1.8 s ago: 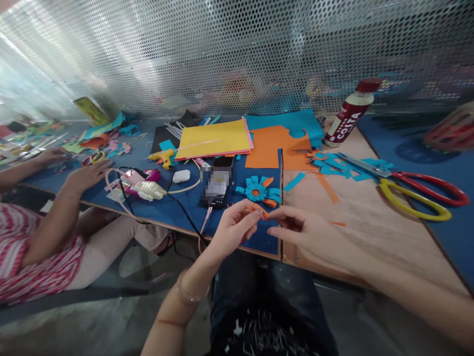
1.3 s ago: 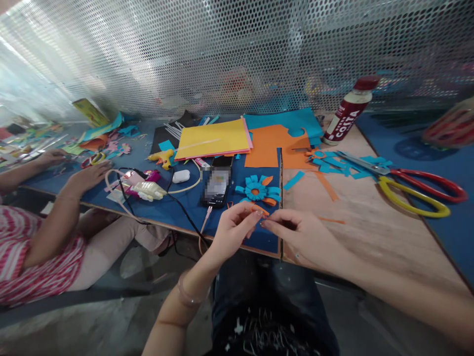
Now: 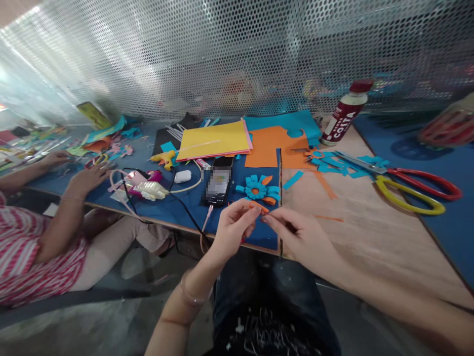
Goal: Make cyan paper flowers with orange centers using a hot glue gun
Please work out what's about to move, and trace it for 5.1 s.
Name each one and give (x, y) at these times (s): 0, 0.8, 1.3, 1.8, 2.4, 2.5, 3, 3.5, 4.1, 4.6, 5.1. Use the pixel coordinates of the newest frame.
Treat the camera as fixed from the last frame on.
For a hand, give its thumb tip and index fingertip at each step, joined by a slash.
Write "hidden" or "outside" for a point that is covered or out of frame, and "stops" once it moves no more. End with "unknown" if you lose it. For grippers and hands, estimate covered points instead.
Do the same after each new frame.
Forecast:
left hand: (257, 207)/(262, 213) (258, 212)/(262, 219) (264, 212)/(266, 218) (258, 207)/(262, 215) (254, 203)/(258, 213) (253, 204)/(258, 214) (254, 206)/(259, 216) (258, 209)/(262, 217) (259, 214)/(264, 223) (262, 218)/(262, 227) (257, 214)/(259, 224)
right hand: (266, 215)/(265, 229) (270, 222)/(269, 220) (271, 218)/(272, 220) (287, 215)/(289, 221) (280, 213)/(280, 209) (282, 214)/(279, 209) (288, 216)/(280, 213) (295, 206)/(293, 205) (279, 198)/(276, 198) (271, 193)/(269, 195) (283, 198)/(280, 203)

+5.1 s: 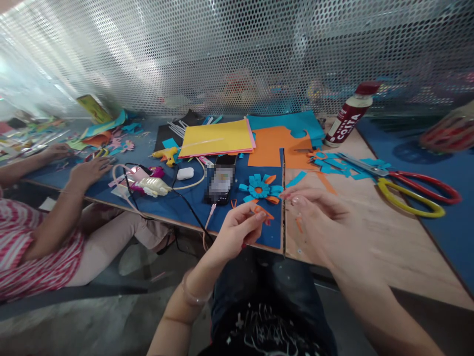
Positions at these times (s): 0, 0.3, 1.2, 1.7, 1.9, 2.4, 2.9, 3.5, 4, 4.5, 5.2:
orange paper loop: (265, 213) (260, 208) (243, 202) (265, 215) (273, 219) (258, 217) stops
left hand: (264, 213)/(265, 222) (259, 207)/(260, 218) (240, 199)/(241, 209) (263, 215)/(265, 224) (273, 222)/(274, 229) (263, 221)/(249, 230) (299, 235)/(290, 253) (279, 210)/(279, 229) (159, 274)/(165, 248) (289, 241)/(279, 249) (285, 228)/(288, 234)
right hand: (292, 197)/(289, 202) (294, 205)/(292, 212) (285, 214)/(278, 213) (292, 230)/(293, 230) (299, 231)/(291, 226) (299, 234)/(293, 236) (298, 237)/(293, 242) (293, 237)/(284, 221) (300, 228)/(298, 221) (295, 230)/(292, 220) (304, 231)/(296, 224)

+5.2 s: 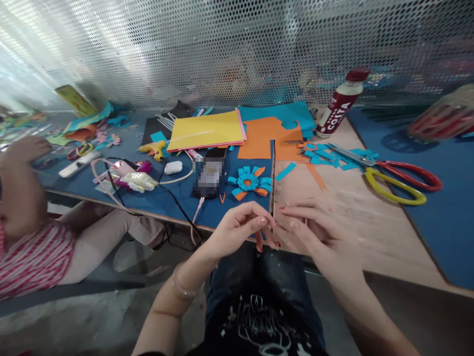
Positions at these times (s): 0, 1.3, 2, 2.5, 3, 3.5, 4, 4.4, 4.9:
left hand: (267, 219)/(272, 225) (267, 234)/(282, 230) (265, 231)/(281, 227) (266, 221)/(276, 217) (276, 238)/(270, 241) (242, 212)/(250, 212) (245, 221)/(248, 214) stops
right hand: (287, 221)/(280, 215) (288, 228)/(274, 228) (285, 219)/(286, 234) (281, 205)/(281, 218) (284, 234)/(273, 234) unknown

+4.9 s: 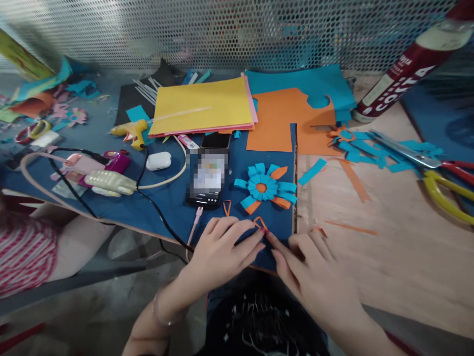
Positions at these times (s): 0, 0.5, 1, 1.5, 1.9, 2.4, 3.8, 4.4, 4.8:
thin orange paper strip: (351, 227) (340, 227) (327, 229) (296, 219) (306, 218) (284, 226) (285, 200) (288, 206) (290, 212)
left hand: (257, 243)/(261, 232) (254, 239)/(265, 231) (288, 253)/(292, 240) (309, 260)/(299, 255) (314, 265)/(308, 262) (301, 286)/(295, 283) (303, 229)/(290, 235) (306, 243)/(292, 235) (309, 254)/(294, 240)
right hand: (277, 249)/(266, 233) (340, 247)/(333, 240) (338, 246)/(337, 243) (351, 267)/(325, 259) (332, 192)/(316, 190) (304, 188)/(286, 189) (309, 227)/(298, 225) (330, 243)/(317, 239) (326, 268)/(330, 274)

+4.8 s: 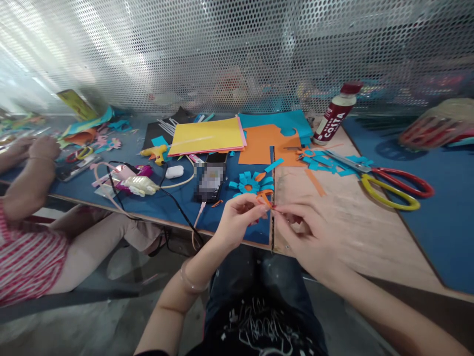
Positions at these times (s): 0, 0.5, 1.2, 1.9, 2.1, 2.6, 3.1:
thin orange paper strip: (265, 198) (276, 203) (263, 208) (250, 207) (239, 205) (169, 204) (153, 201)
yellow hot glue gun: (155, 152) (155, 152) (155, 152) (155, 152) (155, 152) (146, 151) (137, 139)
left hand: (267, 207)/(263, 207) (269, 212)/(273, 210) (272, 211)/(267, 220) (256, 205)/(253, 218) (244, 203)/(241, 217) (168, 199)/(165, 217) (153, 194)/(152, 213)
right hand: (276, 213)/(275, 212) (280, 218)/(277, 222) (284, 236)/(276, 228) (278, 217)/(275, 214) (268, 205)/(267, 204) (146, 150)/(155, 152) (128, 139)/(133, 140)

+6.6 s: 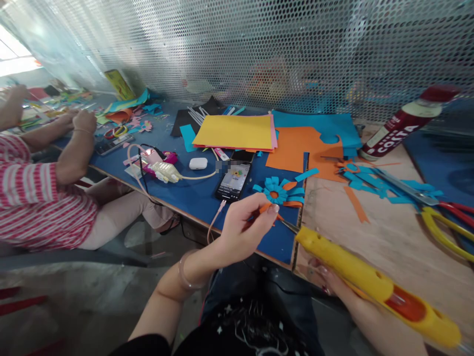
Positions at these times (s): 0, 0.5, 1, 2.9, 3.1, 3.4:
yellow hot glue gun: (367, 280) (365, 278) (364, 276) hidden (371, 254) hidden

